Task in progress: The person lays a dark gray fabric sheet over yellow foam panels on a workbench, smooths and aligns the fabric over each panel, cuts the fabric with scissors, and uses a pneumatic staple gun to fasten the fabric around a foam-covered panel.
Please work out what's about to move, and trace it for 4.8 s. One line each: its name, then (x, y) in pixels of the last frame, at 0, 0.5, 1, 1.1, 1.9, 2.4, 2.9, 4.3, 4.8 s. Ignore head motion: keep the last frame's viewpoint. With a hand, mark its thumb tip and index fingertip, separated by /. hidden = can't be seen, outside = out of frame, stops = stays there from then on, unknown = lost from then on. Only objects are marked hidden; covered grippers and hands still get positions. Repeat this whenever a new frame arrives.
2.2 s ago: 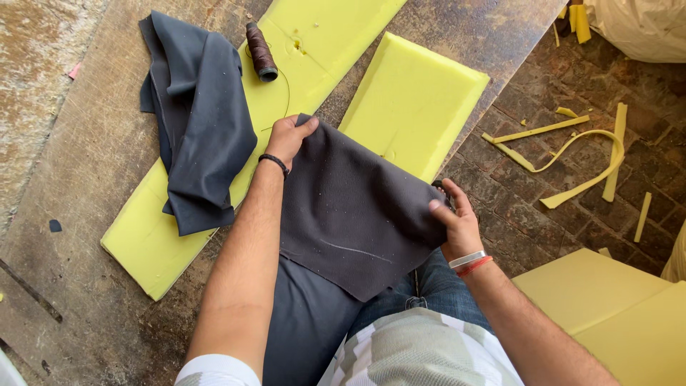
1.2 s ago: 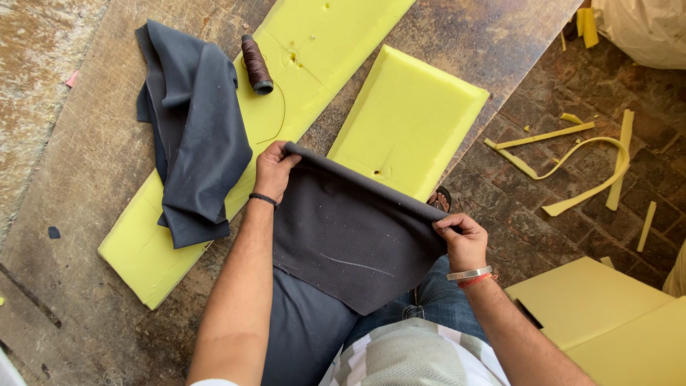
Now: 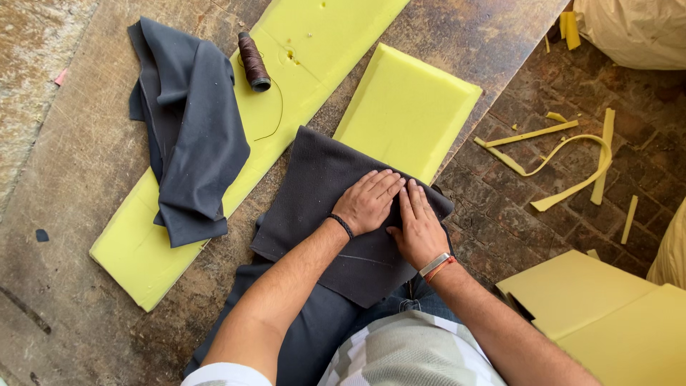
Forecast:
dark gray fabric sheet: (338, 236) (332, 241) (342, 250) (344, 251) (353, 251) (363, 236) (347, 227) (320, 221) (320, 229)
left hand: (391, 200)/(401, 179) (384, 195)/(393, 179) (348, 180)/(352, 151) (346, 181)/(349, 151) (342, 174)/(333, 148) (341, 171)/(332, 147) (321, 223)/(294, 203) (383, 162)/(341, 150) (398, 158)/(360, 141)
right hand: (392, 228)/(405, 184) (394, 220)/(403, 183) (361, 211)/(358, 163) (360, 214)/(355, 164) (331, 189)/(344, 164) (433, 242)/(454, 221) (357, 194)/(358, 168) (419, 66)/(428, 60) (414, 58)/(413, 40)

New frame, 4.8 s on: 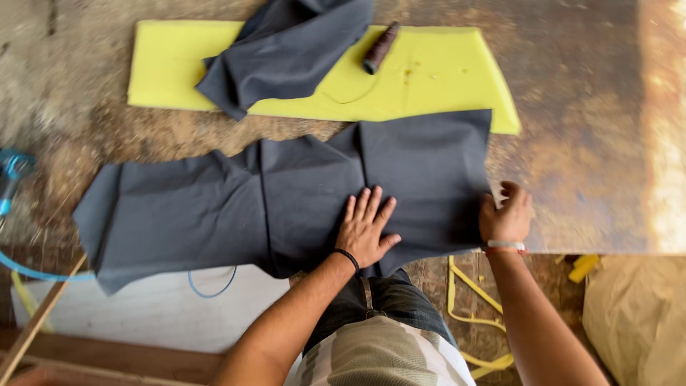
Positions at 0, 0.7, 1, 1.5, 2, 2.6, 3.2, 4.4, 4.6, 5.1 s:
dark gray fabric sheet: (300, 204) (335, 185) (335, 185) (335, 185) (316, 192) (374, 171) (350, 167) (341, 166) (337, 169) (324, 177)
left hand: (398, 236)/(391, 197) (233, 211)/(211, 191) (194, 208)/(166, 190) (179, 237)/(161, 221) (99, 263)/(109, 259) (251, 255)/(229, 224) (244, 267)/(226, 240) (220, 276)/(223, 272) (215, 282)/(215, 274) (198, 282)/(192, 270)
right hand: (482, 193)/(495, 184) (273, 231)/(265, 197) (238, 213)/(259, 173) (174, 188)/(188, 155) (146, 256)/(148, 225) (321, 163)/(329, 127) (218, 138)/(205, 121) (190, 133)/(180, 120) (190, 133)/(184, 121) (190, 143)/(182, 136)

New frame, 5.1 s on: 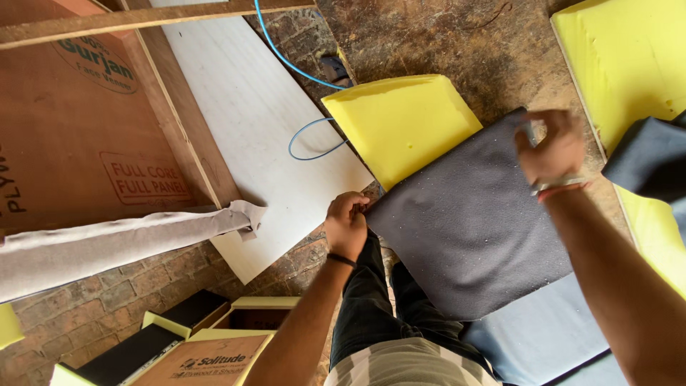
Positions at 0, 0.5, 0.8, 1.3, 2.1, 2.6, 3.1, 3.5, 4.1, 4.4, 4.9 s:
dark gray fabric sheet: (488, 236) (504, 247) (502, 245) (505, 224) (507, 226) (509, 224) (488, 238) (484, 241) (516, 259) (525, 268) (484, 217)
left hand: (359, 211)/(371, 203) (461, 202)/(455, 158) (460, 200)/(453, 159) (430, 211)/(417, 177) (415, 209)/(398, 189) (378, 182)/(376, 180) (380, 190)/(376, 186) (376, 189)/(372, 183) (480, 315)/(490, 272) (448, 240)/(452, 234) (322, 87)/(320, 79)
right hand: (518, 131)/(522, 119) (471, 173)/(462, 145) (469, 175)/(461, 150) (434, 194)/(422, 170) (430, 190)/(418, 169) (417, 196)/(405, 176) (468, 138)/(466, 132) (511, 129)/(512, 121) (567, 228)/(580, 225) (586, 208)/(595, 196) (468, 191)/(473, 180)

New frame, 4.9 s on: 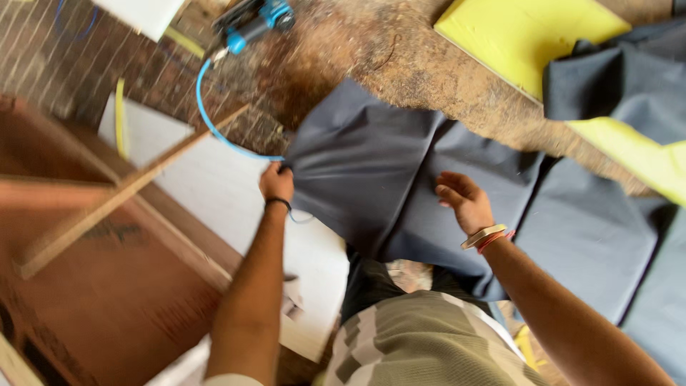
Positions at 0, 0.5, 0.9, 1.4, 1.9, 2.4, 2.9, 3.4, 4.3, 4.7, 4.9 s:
dark gray fabric sheet: (472, 198) (464, 219) (481, 223) (472, 226) (477, 224) (478, 223) (497, 233) (469, 193) stops
brown thread spool: outside outside outside outside outside outside outside outside (612, 151) (514, 90) (493, 79)
left hand: (287, 166)/(283, 161) (317, 174)/(314, 179) (317, 166)/(317, 172) (315, 160)/(307, 167) (404, 225)/(420, 200) (322, 154)/(301, 135) (310, 159)/(297, 172) (375, 149)/(374, 129) (551, 177)/(562, 156) (416, 182)/(414, 185) (412, 188)/(411, 191)
right hand: (442, 188)/(443, 176) (425, 156)/(447, 151) (401, 219)/(415, 218) (408, 241)/(414, 239) (413, 241)/(447, 215) (406, 211)/(441, 183) (473, 192)/(514, 180) (545, 202)/(559, 192) (595, 169)/(562, 155) (487, 130)/(487, 90) (433, 177)/(423, 164)

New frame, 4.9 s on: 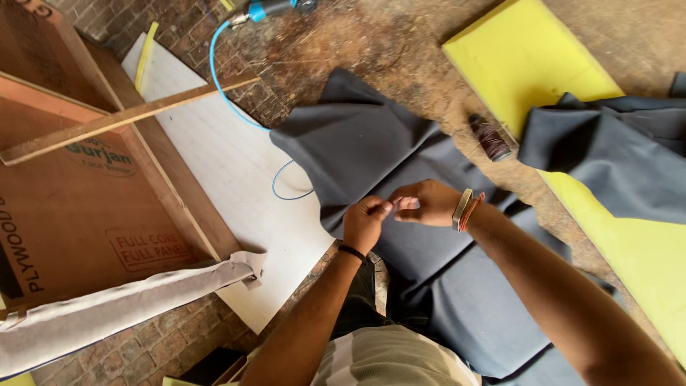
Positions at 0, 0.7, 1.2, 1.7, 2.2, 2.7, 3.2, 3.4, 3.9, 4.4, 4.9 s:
length of brown thread: hidden hidden hidden hidden (595, 130) (550, 142) (457, 49) (411, 49) (389, 57) (415, 52) (336, 43)
left hand: (387, 207)/(385, 210) (341, 232)/(344, 236) (356, 188)/(352, 172) (536, 132)/(544, 106) (475, 66)/(469, 83) (443, 50)/(449, 60) (418, 16)/(424, 29) (319, 5)/(332, 5) (260, 20)/(264, 24) (314, 34)/(316, 20) (340, 33)/(341, 42)
right hand: (406, 203)/(402, 188) (460, 114)/(463, 116) (469, 114)/(471, 109) (576, 119)/(571, 110) outside (640, 227)/(660, 226) (475, 77)/(462, 87) (490, 91)/(481, 101) (516, 90)/(511, 95) (433, 47)/(432, 40) (344, 15)/(353, 15)

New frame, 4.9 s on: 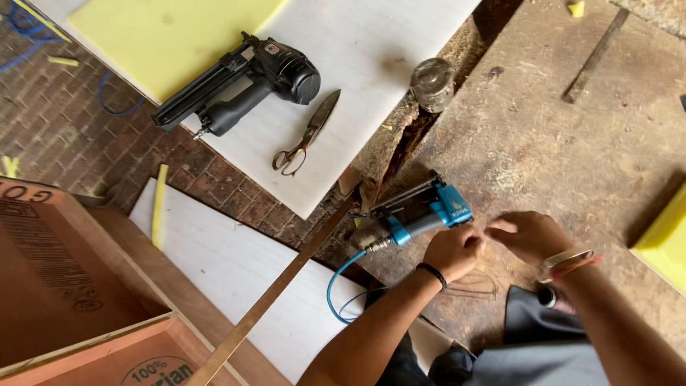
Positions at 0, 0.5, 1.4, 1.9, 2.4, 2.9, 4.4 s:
brass-handled scissors: (308, 134) (317, 138) outside (620, 379) outside outside outside
length of brown thread: (477, 252) hidden hidden (621, 303) (622, 290) hidden (658, 383)
left hand: (481, 242)/(475, 245) (474, 272)/(471, 274) (553, 256)/(542, 255) (631, 297)/(618, 292) (628, 286)/(620, 294) (675, 350)/(682, 350) (652, 380)/(649, 381)
right hand: (486, 226)/(487, 218) (286, 167)/(300, 151) outside outside outside outside/(621, 382) outside

